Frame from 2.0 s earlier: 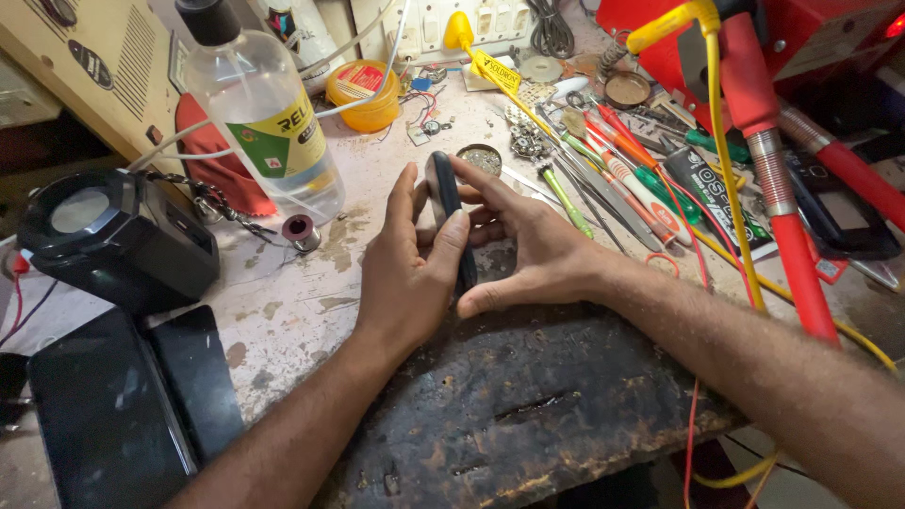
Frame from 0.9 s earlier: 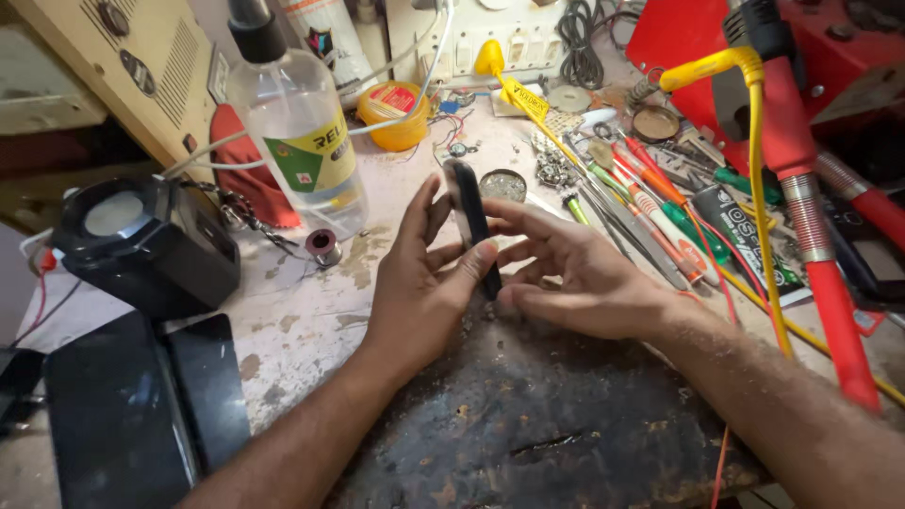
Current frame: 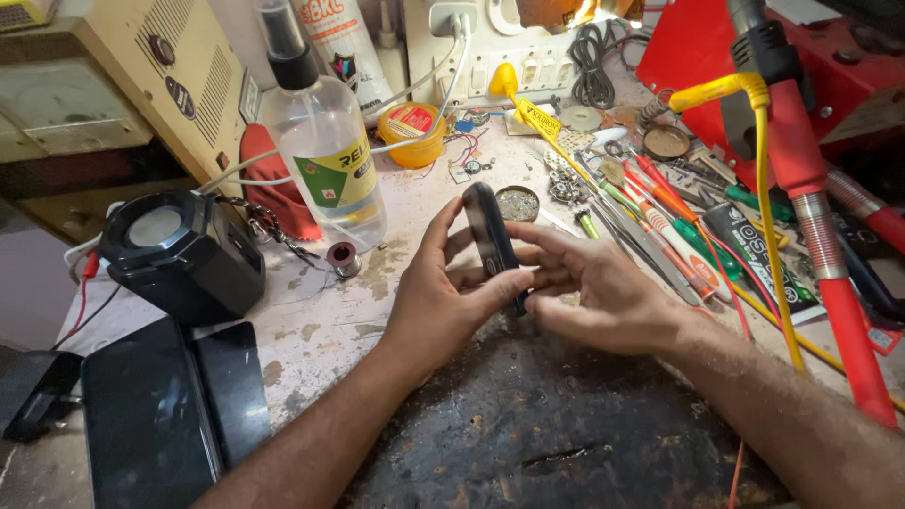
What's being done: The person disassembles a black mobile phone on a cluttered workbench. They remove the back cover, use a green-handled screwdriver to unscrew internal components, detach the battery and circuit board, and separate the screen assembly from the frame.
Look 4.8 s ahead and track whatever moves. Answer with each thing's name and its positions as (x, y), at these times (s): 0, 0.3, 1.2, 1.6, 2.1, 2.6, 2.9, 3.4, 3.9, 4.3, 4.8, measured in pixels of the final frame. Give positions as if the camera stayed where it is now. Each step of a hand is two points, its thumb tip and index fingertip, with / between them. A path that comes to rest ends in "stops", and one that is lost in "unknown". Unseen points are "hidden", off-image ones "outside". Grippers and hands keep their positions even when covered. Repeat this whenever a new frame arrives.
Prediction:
black mobile phone body: (493, 247) (496, 245) (484, 251) (481, 247) (443, 253) (455, 259) stops
phone back cover: (503, 245) (510, 241) (502, 248) (497, 244) (513, 251) (478, 292) stops
phone battery: hidden hidden hidden hidden (449, 259) (458, 268) (459, 272) (460, 276) (466, 277) (470, 275) (463, 272)
dark metal tweezers: (622, 246) (622, 246) (622, 246) (622, 246) (622, 246) (605, 236) hidden hidden hidden hidden hidden
left hand: (521, 280)/(462, 197) (528, 280)/(453, 194) (496, 261)/(438, 185) (496, 264)/(435, 192) (443, 258)/(414, 199) (451, 266)/(445, 199) (453, 266)/(447, 200) (453, 268)/(449, 207) (458, 270)/(454, 210) (460, 269)/(455, 211) (456, 267)/(450, 204)
right hand: (537, 306)/(494, 227) (543, 303)/(518, 211) (538, 308)/(519, 202) (522, 319)/(500, 239) (532, 302)/(524, 259) (625, 264)/(633, 261) (662, 227)/(666, 219) (656, 289)/(656, 273) (633, 305)/(631, 279) (628, 308)/(626, 276) (625, 299)/(626, 262)

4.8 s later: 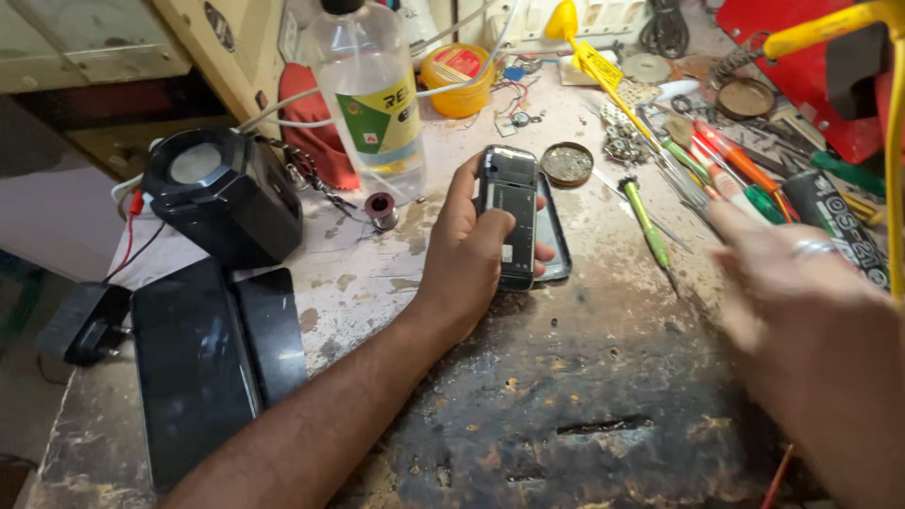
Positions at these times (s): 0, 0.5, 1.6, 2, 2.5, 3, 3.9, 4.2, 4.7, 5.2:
black mobile phone body: (508, 216) (512, 213) (508, 177) (497, 197) (506, 198) (497, 190) (488, 187) (490, 174) (495, 194) (533, 285)
phone back cover: (553, 236) (553, 236) (553, 236) (553, 236) (553, 236) (553, 236) (553, 236) (553, 236) (553, 236) (543, 207)
phone battery: (511, 226) (511, 226) (515, 222) (575, 188) hidden hidden hidden hidden hidden (544, 217)
left hand: (504, 220)/(501, 151) (484, 188)/(502, 134) (473, 172)/(508, 145) (453, 165)/(512, 160) (461, 165)/(526, 168) (459, 169)/(509, 154) (458, 175)/(450, 127) (472, 182)/(433, 121) (478, 175)/(437, 150) (519, 280)/(500, 251)
right hand: (693, 266)/(698, 225) (584, 222)/(591, 208) (551, 211)/(534, 180) (588, 160)/(591, 133) (551, 207)/(542, 188) (533, 227)/(537, 202) (531, 235)/(522, 192) (553, 219)/(530, 182) (564, 225)/(531, 200) (592, 240)/(563, 231)

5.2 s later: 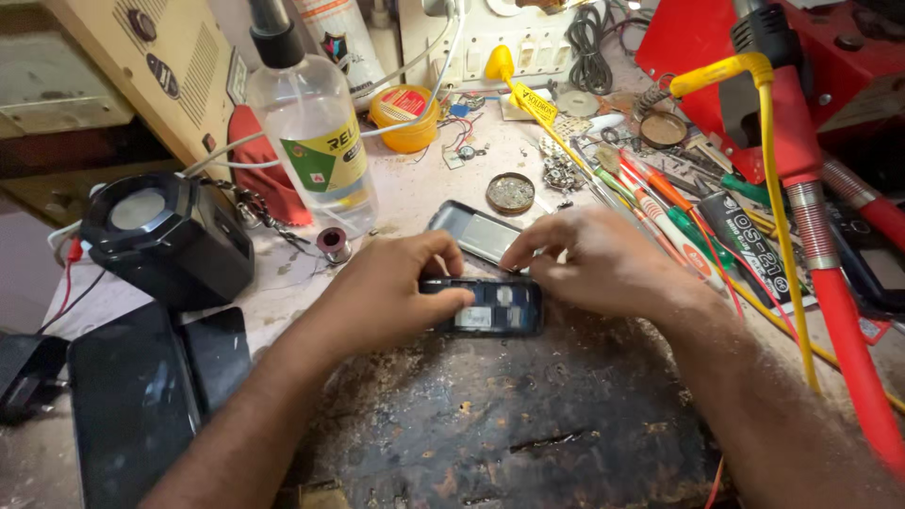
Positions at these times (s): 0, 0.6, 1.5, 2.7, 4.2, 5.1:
phone back cover: (478, 235) (456, 240) stops
green-handled screwdriver: (561, 219) (561, 219) (565, 231) (540, 211) (509, 224) (503, 231)
left hand: (467, 302)/(449, 276) (467, 299)/(446, 279) (487, 368)/(461, 270) (475, 348)/(464, 277) (477, 348)/(472, 271) (480, 344)/(474, 270)
right hand: (533, 261)/(507, 255) (599, 200)/(605, 192) (553, 261)/(572, 236) (526, 252)/(561, 171) (492, 264)/(523, 185) (505, 256)/(519, 192)

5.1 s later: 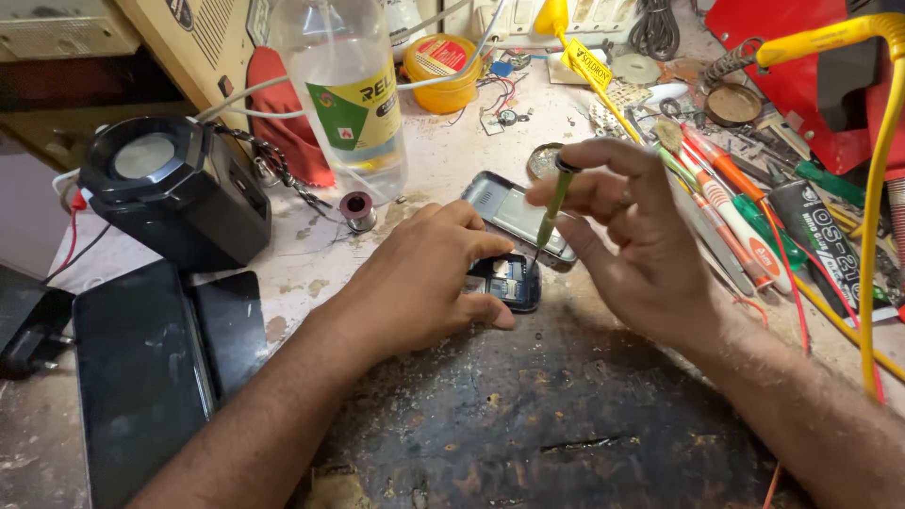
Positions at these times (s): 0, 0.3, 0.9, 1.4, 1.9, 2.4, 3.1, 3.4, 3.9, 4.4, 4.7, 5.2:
green-handled screwdriver: (553, 208) (567, 197) (557, 200) (558, 207) (584, 177) (569, 225) (570, 240) (566, 231) (538, 263) (550, 250) (546, 248) (546, 241)
left hand: (513, 330)/(510, 249) (513, 331)/(511, 250) (544, 328)/(530, 250) (538, 330)/(532, 258) (534, 320)/(521, 262) (529, 335)/(512, 259) (533, 334)/(514, 263) (529, 332)/(521, 273) stops
right hand: (550, 236)/(579, 164) (554, 226)/(592, 146) (554, 225)/(588, 149) (557, 233)/(585, 157) (573, 204)/(618, 121) (559, 265)/(593, 177) (536, 287)/(591, 200) (551, 266)/(588, 187) (538, 312)/(558, 241) (550, 276)/(572, 210) (553, 274)/(573, 210) (548, 273)/(566, 194)

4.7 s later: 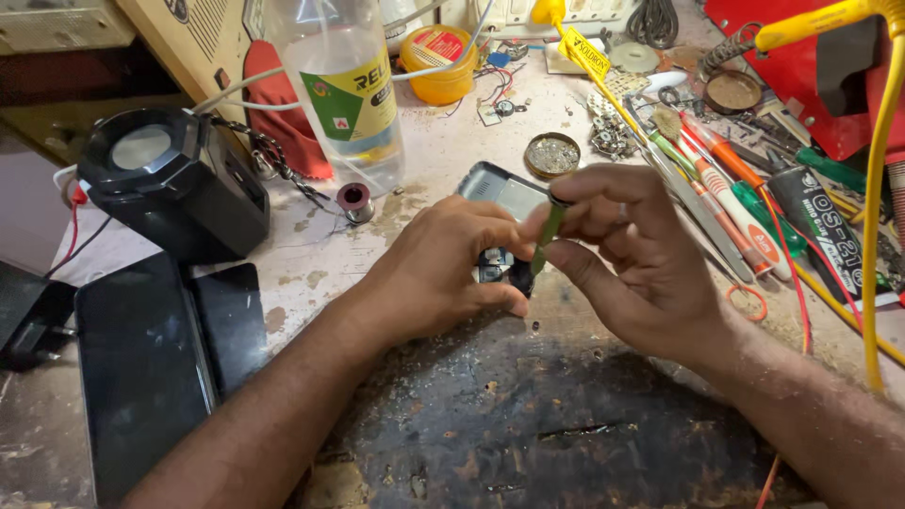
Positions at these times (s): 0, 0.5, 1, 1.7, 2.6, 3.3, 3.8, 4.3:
green-handled screwdriver: (546, 236) (545, 229) (552, 231) (561, 218) (573, 189) (589, 177) (599, 163) (619, 154)
left hand: (525, 318)/(524, 259) (529, 317)/(521, 261) (529, 317)/(525, 255) (528, 316)/(518, 239) (524, 319)/(515, 238) (528, 318)/(522, 233) (525, 261)/(516, 247) (525, 325)/(531, 316)
right hand: (553, 263)/(572, 197) (548, 261)/(565, 181) (551, 261)/(572, 179) (544, 266)/(577, 174) (565, 219)/(610, 146) (572, 209)/(638, 130) (567, 196)/(648, 112) (592, 180)/(676, 89)

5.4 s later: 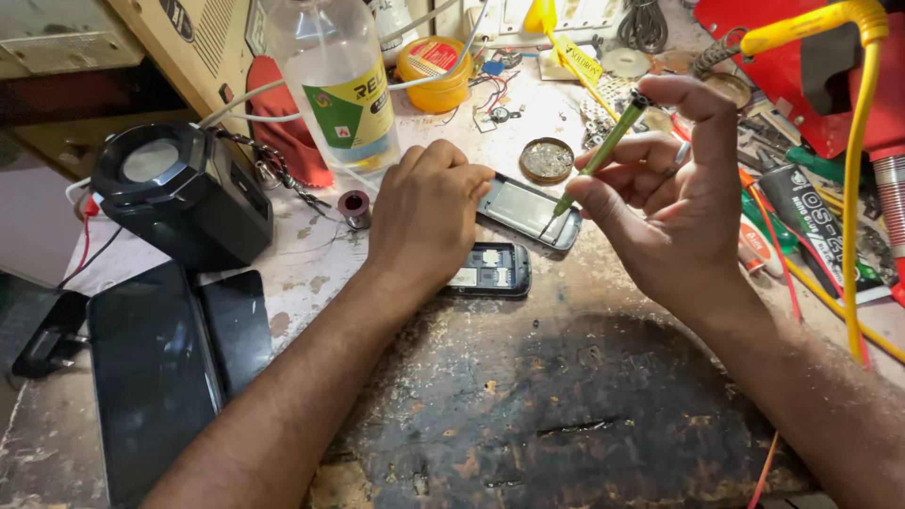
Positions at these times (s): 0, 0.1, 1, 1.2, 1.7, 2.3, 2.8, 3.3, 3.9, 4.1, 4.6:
black mobile phone body: (481, 270) (481, 270) (472, 239) (441, 303) (493, 290) stops
green-handled screwdriver: (598, 157) (601, 156) (565, 265) (588, 174) (601, 170) (576, 195) (580, 215) (555, 211) (538, 223) (545, 226) (552, 217)
left hand: (490, 188)/(493, 178) (483, 178)/(488, 170) (496, 210)/(460, 166) (496, 282)/(494, 251) (523, 322)/(522, 257) (519, 348)/(501, 264) (516, 350)/(496, 266) (515, 344)/(510, 267) stops
right hand: (574, 188)/(647, 105) (576, 186)/(650, 102) (536, 280)/(547, 286) (579, 209)/(555, 193) (590, 186)/(607, 130) (568, 215)/(612, 148) (568, 235)/(621, 167) (529, 247)/(576, 167) (533, 257)/(551, 182) (543, 247)/(566, 181) (536, 249)/(563, 177)

